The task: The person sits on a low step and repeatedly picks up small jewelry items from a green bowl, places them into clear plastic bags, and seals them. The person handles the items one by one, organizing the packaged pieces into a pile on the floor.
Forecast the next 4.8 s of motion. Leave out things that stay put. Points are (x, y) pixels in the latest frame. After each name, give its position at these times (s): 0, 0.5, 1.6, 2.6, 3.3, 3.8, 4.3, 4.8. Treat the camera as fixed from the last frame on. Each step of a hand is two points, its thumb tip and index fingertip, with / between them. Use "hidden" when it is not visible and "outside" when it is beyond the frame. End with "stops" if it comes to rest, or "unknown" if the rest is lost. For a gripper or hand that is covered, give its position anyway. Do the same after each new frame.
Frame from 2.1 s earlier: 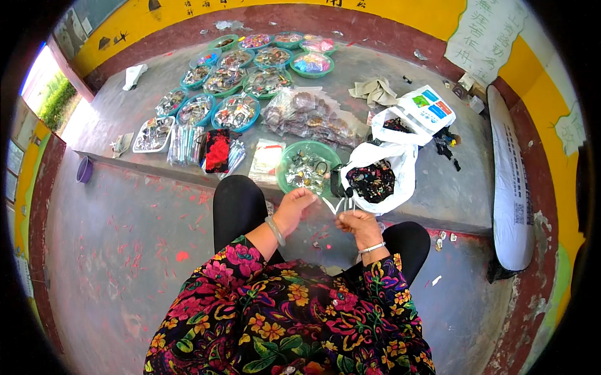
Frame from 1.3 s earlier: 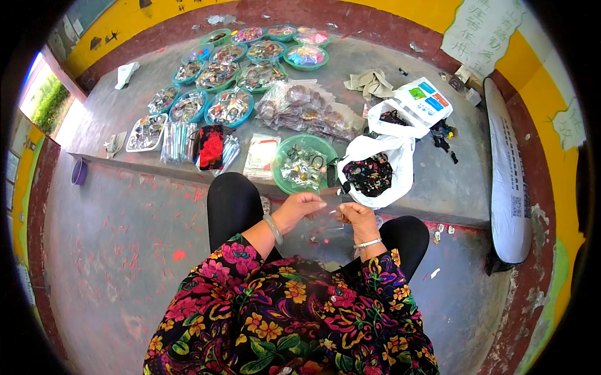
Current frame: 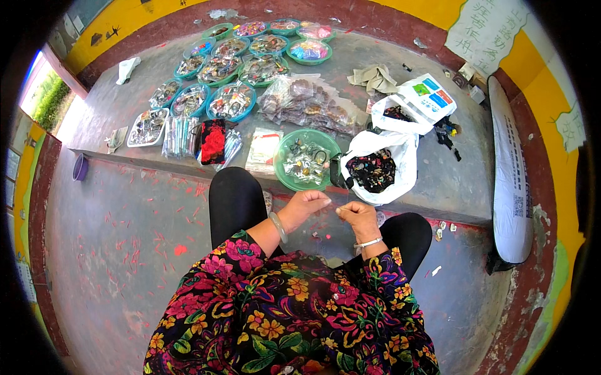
left hand: (327, 201)/(329, 204) (331, 204)/(329, 203) (331, 205)/(334, 205) (326, 212)/(328, 211) (326, 216)/(324, 215) (326, 207)/(325, 207) stops
right hand: (338, 211)/(339, 212) (340, 207)/(346, 209) (339, 212)/(340, 212) (334, 223)/(337, 222) (339, 218)/(340, 216) (343, 213)/(341, 210) (341, 212)/(338, 213) (347, 203)/(342, 211)

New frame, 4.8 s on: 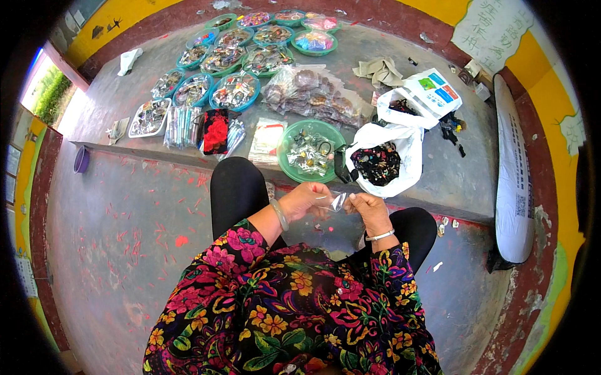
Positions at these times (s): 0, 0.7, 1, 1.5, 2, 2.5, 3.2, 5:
small clear plastic bag with red strip: (335, 202) (338, 204) (336, 204) (337, 203) (337, 203) (335, 196) (327, 212) (339, 201)
left hand: (331, 199)/(328, 200) (336, 200)/(325, 202) (335, 204)/(321, 204) (336, 202)/(325, 199) (335, 202)/(318, 201) (324, 190)/(321, 192) (323, 211)/(319, 206) (328, 198)/(333, 197)
right hand: (352, 196)/(346, 204) (351, 194)/(346, 203) (348, 196)/(344, 204) (351, 195)/(347, 202) (347, 197)/(343, 204) (353, 194)/(349, 196) (333, 219)/(335, 215) (349, 204)/(348, 203)

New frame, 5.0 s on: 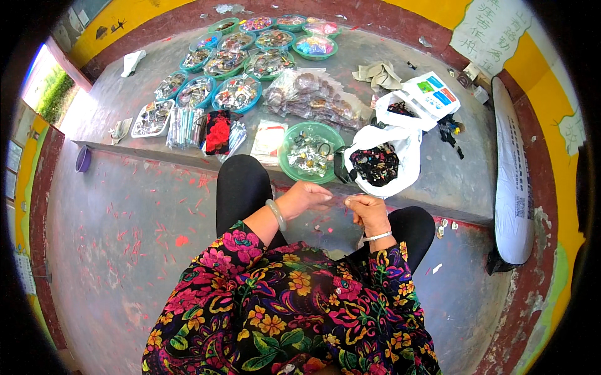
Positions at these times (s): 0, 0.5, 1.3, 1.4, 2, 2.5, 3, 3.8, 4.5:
small clear plastic bag with red strip: (338, 200) (338, 198) (336, 205) (335, 204) (329, 195) (317, 189) (324, 192) stops
left hand: (327, 196)/(332, 196) (326, 195)/(333, 193) (331, 206)/(336, 202) (332, 207)/(338, 201) (329, 196)/(334, 195) (320, 190)/(326, 189) (319, 188)/(327, 187) (323, 195)/(330, 197) (327, 189)/(333, 192)
right hand: (348, 202)/(347, 201) (351, 198)/(346, 199) (343, 207)/(342, 203) (343, 206)/(341, 203) (331, 209)/(332, 190) (326, 205)/(316, 180) (383, 157)/(382, 159) (370, 167)/(374, 167) (375, 157)/(372, 160)

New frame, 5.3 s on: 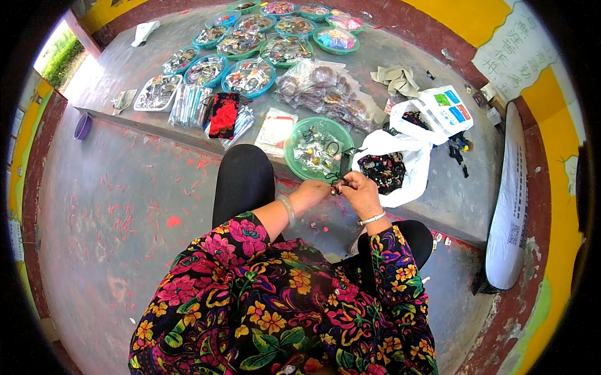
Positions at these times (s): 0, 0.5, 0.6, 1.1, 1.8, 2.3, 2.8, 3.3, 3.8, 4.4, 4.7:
small clear plastic bag with red strip: (330, 195) (334, 199) (334, 200) (335, 199) (330, 195) (330, 196) (332, 198) (331, 204) (336, 178) (331, 171) (332, 175)
black beaded hair ties: (336, 183) (339, 187) (339, 188) (340, 188) (335, 185) (334, 188) (333, 195) (332, 201) (341, 178) (328, 168) (327, 171)
left hand: (330, 189)/(334, 193) (335, 197)/(338, 196) (335, 197)/(338, 197) (336, 194)/(341, 198) (332, 183)/(338, 188) (333, 185)/(339, 190) (333, 187)/(337, 193) (335, 192)/(338, 197) (334, 174)/(341, 166) (331, 169)/(336, 160) (333, 174)/(338, 168)
right hand: (339, 186)/(342, 182) (343, 186)/(348, 181) (342, 187)/(347, 182) (341, 189)/(346, 180) (346, 191)/(342, 176) (339, 197)/(334, 174) (341, 197)/(331, 177) (337, 201)/(333, 176) (353, 175)/(357, 162) (344, 177)/(347, 156) (346, 178)/(347, 157)

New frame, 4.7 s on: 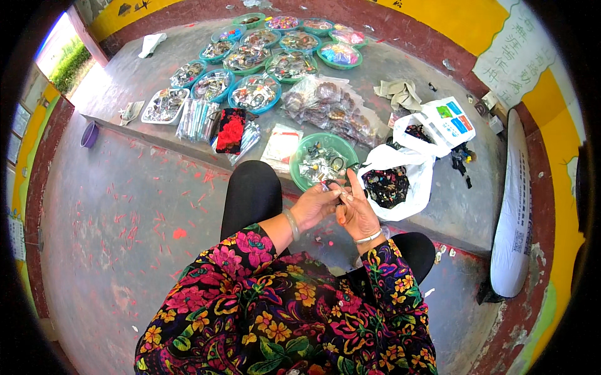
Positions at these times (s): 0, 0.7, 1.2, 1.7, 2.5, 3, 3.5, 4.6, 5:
small clear plastic bag with red strip: (336, 190) (332, 185) (331, 186) (323, 178) (330, 180) (341, 202) (340, 209) stops
black beaded hair ties: (332, 187) (334, 185) (336, 187) (337, 180) (356, 188) (345, 192) (344, 203) hidden hidden
left hand: (337, 190)/(342, 183) (326, 176)/(332, 173) (332, 183)/(335, 177) (320, 172)/(322, 167) (328, 180)/(331, 168) (341, 198)/(347, 196) (340, 200)/(347, 202) (344, 213)/(352, 210) (342, 212)/(350, 209)
right hand: (350, 193)/(351, 172) (347, 195)/(345, 175) (347, 196)/(345, 175) (355, 190)/(352, 175) (361, 188)/(364, 185) (354, 199)/(355, 194) (354, 200)/(353, 193) (347, 210)/(349, 209) (347, 214)/(346, 209)

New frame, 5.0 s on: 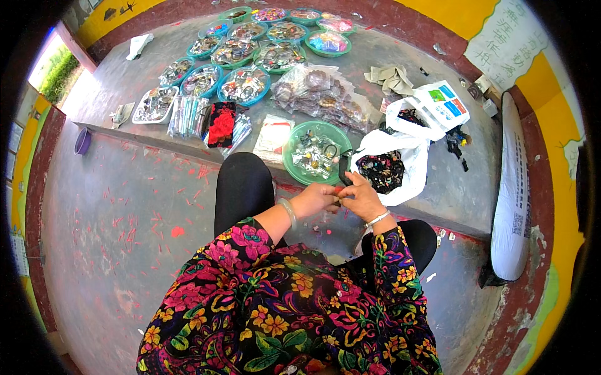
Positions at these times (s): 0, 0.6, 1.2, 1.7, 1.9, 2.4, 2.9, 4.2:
small clear plastic bag with red strip: (336, 196) (336, 191) (332, 187) (334, 188) (336, 192) (336, 194) (329, 180) (323, 216)
black beaded hair ties: hidden hidden (334, 189) (335, 190) (337, 192) (336, 193) (326, 181) (322, 221)
left hand: (337, 199)/(346, 195) (336, 190)/(345, 186) (330, 180)/(339, 177) (330, 180)/(338, 177) (332, 181)/(339, 177) (327, 179)/(335, 176) (318, 168)/(327, 163) (321, 205)/(327, 204)
right hand: (343, 200)/(341, 196) (342, 194)/(342, 190) (342, 186)/(345, 176) (342, 185)/(342, 183) (342, 185)/(342, 183) (341, 184)/(341, 184) (337, 187)/(338, 189) (334, 207)/(332, 202)

